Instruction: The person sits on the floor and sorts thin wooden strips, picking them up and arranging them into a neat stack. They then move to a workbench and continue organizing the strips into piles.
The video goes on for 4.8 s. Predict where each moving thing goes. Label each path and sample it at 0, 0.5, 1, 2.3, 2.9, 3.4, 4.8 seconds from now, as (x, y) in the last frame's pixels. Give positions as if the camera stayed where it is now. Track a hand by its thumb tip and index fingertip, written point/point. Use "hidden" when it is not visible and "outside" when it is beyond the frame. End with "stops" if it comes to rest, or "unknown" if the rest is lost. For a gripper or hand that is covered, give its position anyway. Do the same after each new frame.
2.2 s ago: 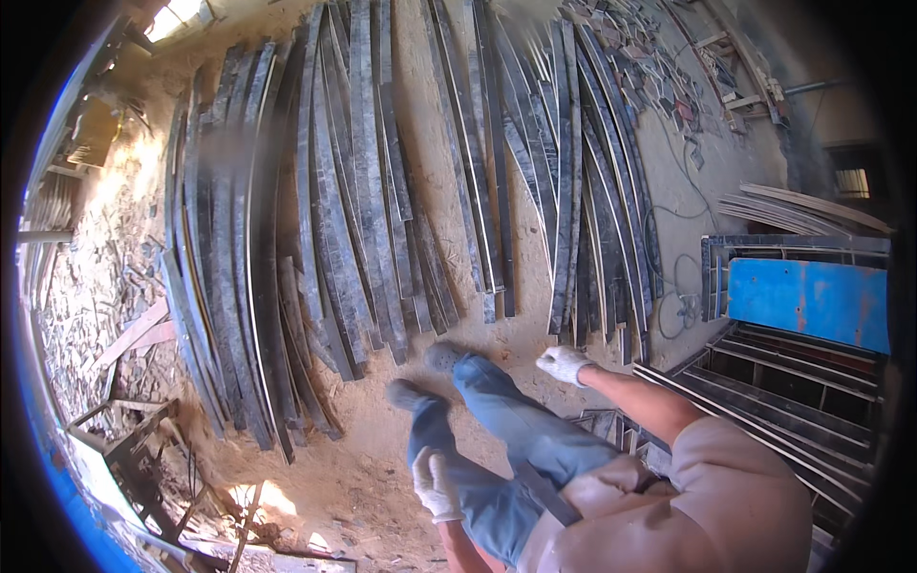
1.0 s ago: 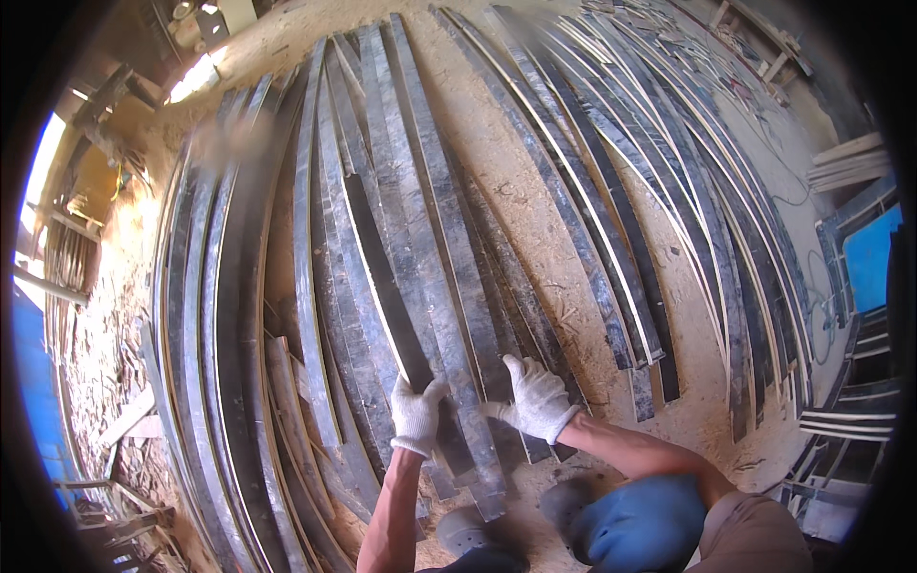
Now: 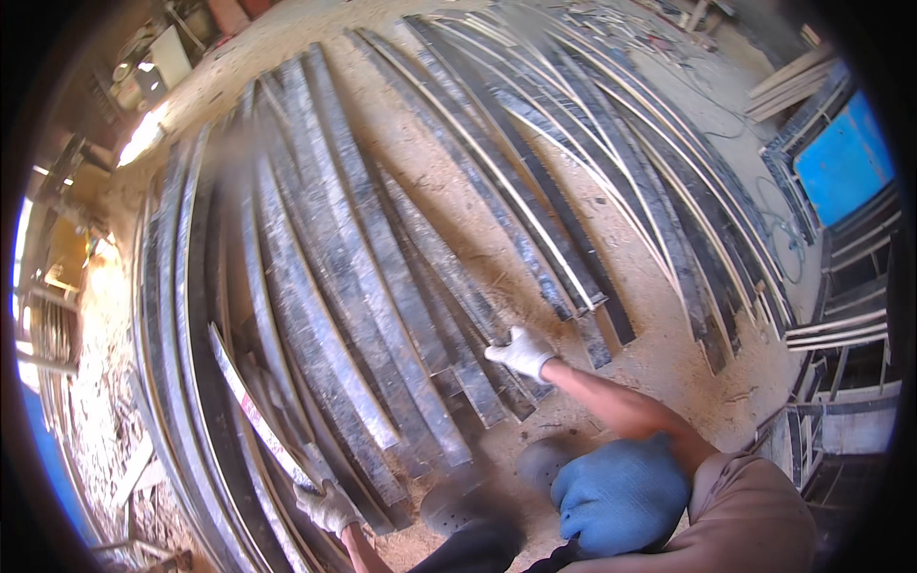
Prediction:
long mottled gray strip: (490, 165) (490, 165) (459, 165) (477, 160) (461, 179) (458, 179) (451, 202)
long dark pale-edged strip: (503, 160) (503, 160) (495, 168) (492, 154) (472, 171) (471, 171) (471, 199)
right hand: (486, 353)/(509, 342) (533, 302)/(574, 258) (535, 326)/(544, 285) (555, 306)/(576, 272) (537, 327)/(555, 300) (535, 327)/(556, 298) (531, 389)/(554, 360)

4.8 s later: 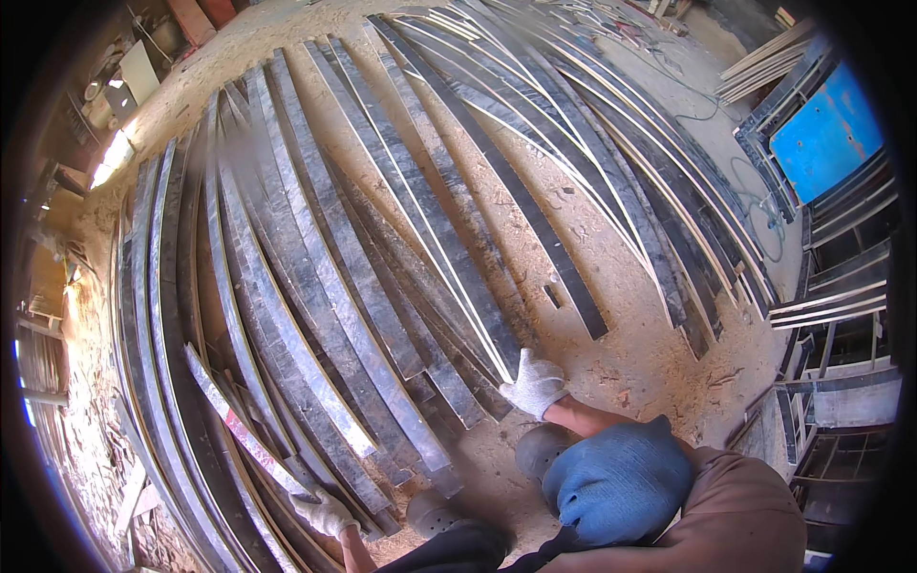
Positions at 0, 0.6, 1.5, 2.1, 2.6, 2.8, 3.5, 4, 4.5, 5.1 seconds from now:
long mottled gray strip: (411, 201) (442, 191) stops
long dark pale-edged strip: (431, 196) (461, 187) stops
long black strip with red mark: (507, 175) (507, 175) (517, 163) (472, 181) (481, 182) (484, 183) (483, 180) (488, 182) stops
right hand: (507, 385)/(529, 354) (554, 354)/(573, 317) (595, 301)/(621, 272) (561, 320)/(573, 279) (559, 303)/(565, 273) (561, 301)/(567, 272) (560, 305)/(568, 275) stops

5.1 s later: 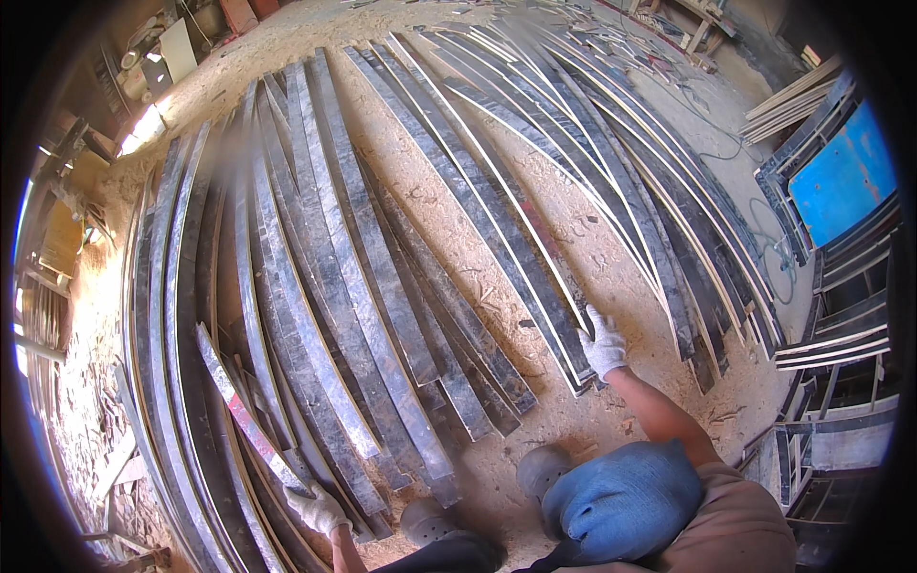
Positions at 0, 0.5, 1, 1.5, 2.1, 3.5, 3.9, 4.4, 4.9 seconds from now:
short strip with red paint: (245, 417) (244, 417) (243, 417) (242, 419) (243, 418) (243, 419) (244, 415) (246, 416) (240, 399)
long dark pale-edged strip: (496, 203) (496, 203) (496, 203) (496, 203) (496, 203) (516, 214) (515, 216) (508, 204) (508, 204)
long black strip with red mark: (521, 203) (521, 204) (520, 204) (521, 203) (531, 205) (539, 211) stops
right hand: (578, 331)/(591, 303) (577, 331)/(591, 302) (577, 331)/(591, 302) (578, 327)/(590, 299) (568, 336)/(585, 310) (580, 348)/(602, 307) (560, 367)/(573, 328) (567, 355)/(579, 320) (471, 399)/(480, 368)

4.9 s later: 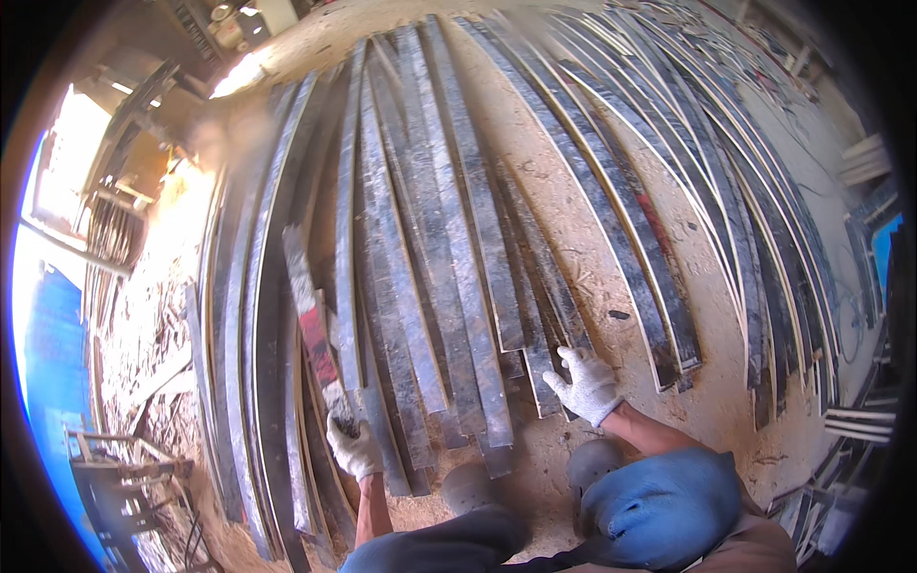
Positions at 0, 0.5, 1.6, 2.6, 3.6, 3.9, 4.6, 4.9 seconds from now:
short strip with red paint: (315, 332) (302, 320) (320, 356) stops
bundle of long gray plywood strips: (451, 229) (451, 229) (449, 236) (443, 232) (435, 239) (457, 239) (549, 224) (547, 218)
long dark plywood strip: (480, 179) (480, 179) (519, 191) (487, 213) (490, 210) (527, 222) (568, 216) (566, 213)
left hand: (360, 421)/(329, 414) (351, 393)/(317, 392) (473, 358)/(438, 341) (489, 364)/(456, 352) (474, 356)/(463, 359) (510, 351)/(500, 351) (639, 425)/(593, 391) (617, 389)/(585, 366)
right hand: (546, 376)/(561, 348) (501, 379)/(529, 322) (571, 362)/(588, 324) (489, 397)/(528, 371) (486, 367)/(521, 343) (553, 380)/(551, 379) (604, 437)/(610, 399) (601, 429)/(613, 390)

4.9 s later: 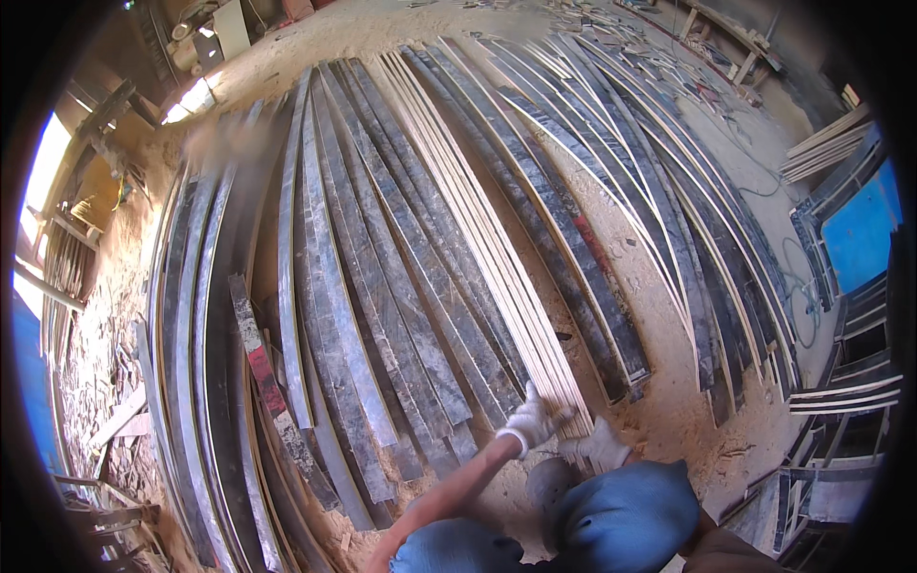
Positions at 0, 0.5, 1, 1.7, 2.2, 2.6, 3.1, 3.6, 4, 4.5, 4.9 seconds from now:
bundle of long gray plywood strips: (487, 246) (493, 251) (496, 243) (493, 238) (499, 240) (501, 240) (505, 239) (505, 235) (501, 240) (500, 251) (499, 252)
long dark plywood strip: (506, 241) (514, 243) (515, 236) (511, 232) (525, 237) (525, 237) (523, 232) (525, 233) (524, 237) (586, 218) (597, 231)
left hand: (569, 407)/(535, 388) (512, 423)/(492, 397) (496, 411)/(475, 378) (559, 353)/(516, 331) (556, 352)/(523, 333) (550, 351)/(523, 331) (554, 343)/(524, 338) (541, 350)/(515, 340) (547, 331)/(540, 325) (537, 323)/(501, 318) (528, 355)/(509, 355)
right hand: (558, 448)/(566, 409) (564, 422)/(584, 417) (567, 424)/(586, 416) (572, 422)/(592, 411) (578, 423)/(597, 402) (580, 422)/(602, 395) (580, 416)/(588, 405) (545, 446)/(557, 415) (557, 466)/(559, 433) (631, 401)/(647, 378) (539, 438)/(560, 387)

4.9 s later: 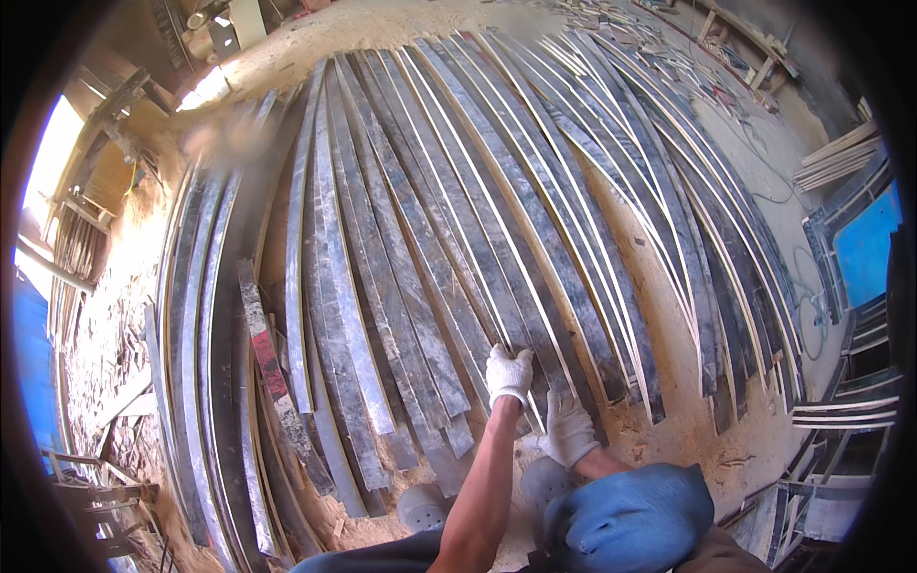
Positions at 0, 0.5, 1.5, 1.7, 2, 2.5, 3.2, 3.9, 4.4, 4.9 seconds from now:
bundle of long gray plywood strips: (491, 246) (483, 241) (500, 248) (509, 253) stops
long gray plywood strip: (430, 244) (430, 244) (404, 247) (402, 259) (452, 233) (464, 236) (490, 252) stops
long worn gray strips: hidden (376, 266) (376, 266) (376, 266) (379, 267) (391, 264) (407, 269) (388, 284) (386, 277) (400, 265)
long mottled gray strip: hidden hidden hidden hidden (436, 253) (436, 253) (436, 253) (445, 249) (470, 238) (560, 206)
left hand: (524, 351)/(505, 350) (537, 345)/(524, 338) (471, 375)/(439, 357) (447, 374)/(440, 367) (409, 380)/(417, 374) (448, 359)/(453, 359) (437, 388)/(453, 359) (421, 388)/(447, 353) (469, 386)/(471, 389) (484, 369)/(472, 379)
right hand: (532, 435)/(555, 384) (562, 417)/(570, 400) (520, 409)/(533, 374) (520, 408)/(536, 372) (527, 397)/(535, 375) (529, 372)/(516, 386) (493, 402)/(505, 375) (501, 412)/(507, 376) (541, 402)/(539, 394) (610, 395)/(636, 365)

